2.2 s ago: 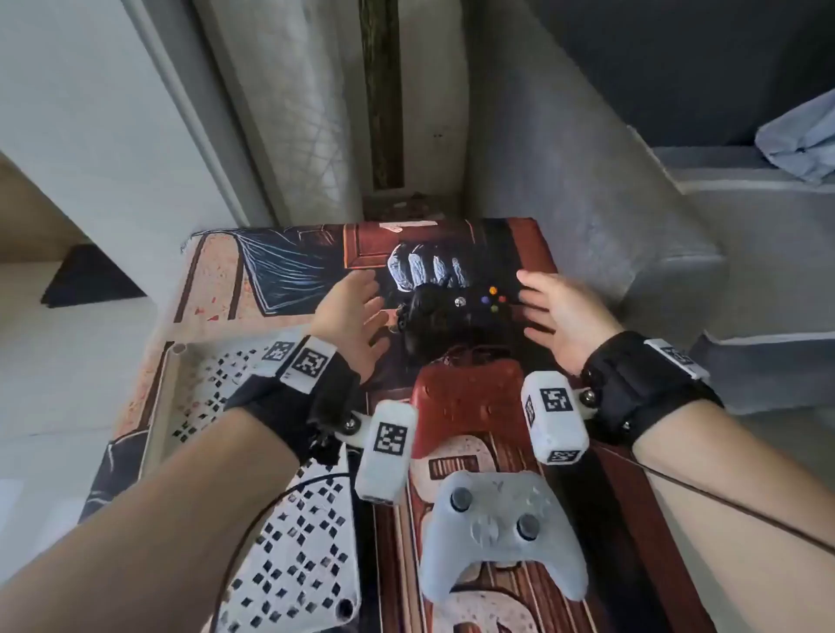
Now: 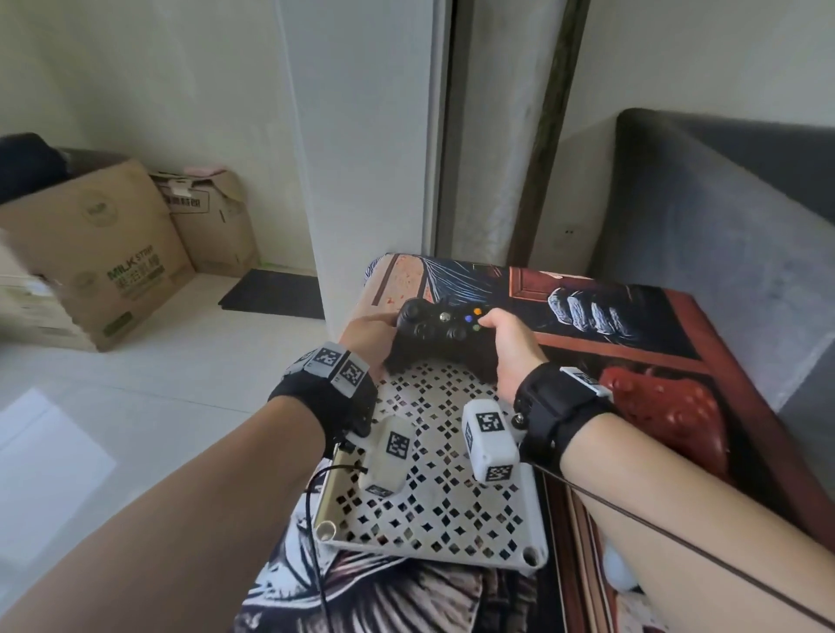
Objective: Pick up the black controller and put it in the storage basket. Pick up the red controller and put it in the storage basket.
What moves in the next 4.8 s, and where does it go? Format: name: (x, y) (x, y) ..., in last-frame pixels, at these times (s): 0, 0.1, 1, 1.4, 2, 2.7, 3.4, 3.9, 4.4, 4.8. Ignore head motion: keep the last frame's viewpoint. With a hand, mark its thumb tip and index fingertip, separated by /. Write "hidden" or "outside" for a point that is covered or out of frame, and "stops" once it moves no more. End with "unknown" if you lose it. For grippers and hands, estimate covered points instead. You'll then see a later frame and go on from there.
red game controller: (665, 407) (665, 407) (665, 407) (669, 418) (662, 411) (454, 374) (441, 388) stops
right hand: (472, 320)/(469, 328) (483, 313)/(473, 317) (711, 371)/(695, 375) (688, 377)/(683, 385) (678, 379)/(670, 379) (481, 337)/(474, 337) (467, 355)/(465, 362) (483, 351)/(476, 359) (557, 322)/(552, 326) (741, 377)/(714, 379)

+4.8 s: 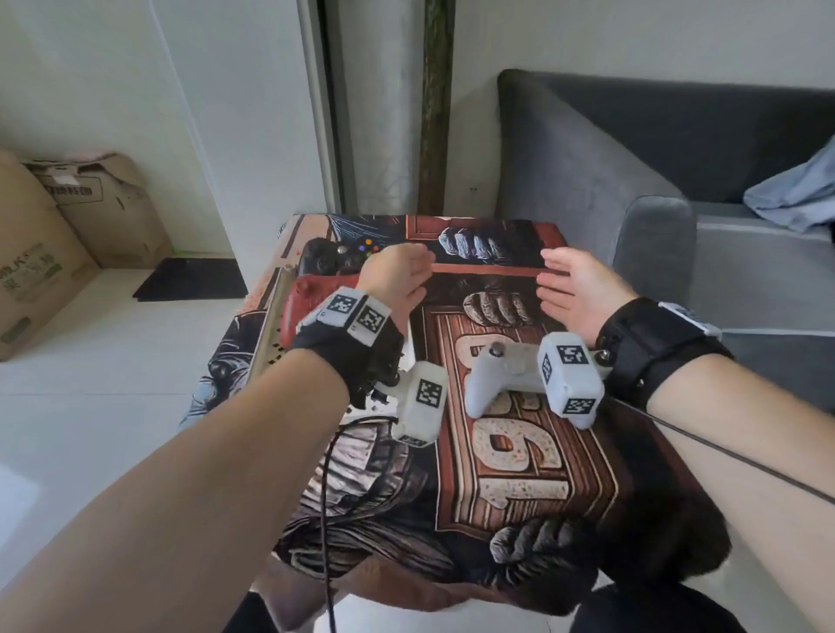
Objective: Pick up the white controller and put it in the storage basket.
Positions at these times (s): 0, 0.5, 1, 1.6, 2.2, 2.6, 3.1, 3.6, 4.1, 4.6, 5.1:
black game controller: (339, 257) (339, 257) (339, 257) (339, 257) (339, 257) (339, 257) (339, 257) (339, 257) (339, 257) (339, 257) (373, 251)
red game controller: (317, 296) (317, 296) (317, 296) (317, 296) (317, 296) (317, 296) (317, 296) (317, 296) (317, 296) (317, 296) (369, 281)
white game controller: (517, 368) (517, 368) (519, 352) (338, 326) (325, 336) (331, 335) (324, 335) (331, 334) (330, 337) (333, 338) (378, 322)
white perforated storage basket: (300, 346) (300, 346) (300, 346) (300, 346) (300, 346) (300, 346) (300, 346) (300, 346) (300, 346) (300, 346) (374, 332)
left hand: (415, 263)/(425, 258) (482, 338)/(493, 344) (483, 312)/(496, 319) (302, 287)/(304, 286) (296, 310)/(299, 290) (304, 316)/(300, 300) (296, 353)/(293, 308) (299, 349)/(295, 306) (297, 351)/(293, 313) (262, 334)/(277, 316) (300, 313)/(317, 317)
right hand: (538, 251)/(535, 263) (568, 336)/(562, 348) (548, 322)/(537, 325) (372, 300)/(371, 297) (356, 320)/(360, 299) (365, 333)/(384, 301) (368, 344)/(374, 309) (372, 342)/(379, 309) (371, 343)/(378, 312) (391, 328)/(404, 305) (436, 334)/(440, 311)

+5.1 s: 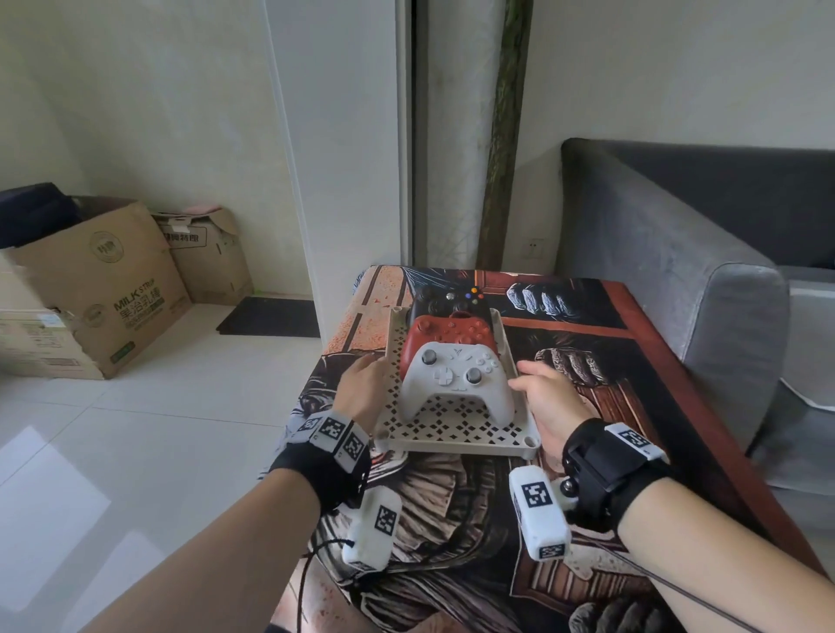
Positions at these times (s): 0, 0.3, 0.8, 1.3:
black game controller: (450, 304) (498, 299) (513, 295) (513, 296)
red game controller: (450, 333) (496, 327) (512, 325) (511, 327)
white game controller: (457, 372) (501, 366) (515, 362) (513, 365)
white perforated storage basket: (453, 381) (499, 373) (514, 368) (511, 371)
left hand: (388, 359)/(401, 363) (439, 352)/(440, 357) (452, 334)/(462, 348) (434, 333)/(443, 350)
right hand: (511, 387)/(513, 365) (556, 382)/(556, 362) (570, 381)/(572, 366) (591, 354)/(589, 341)

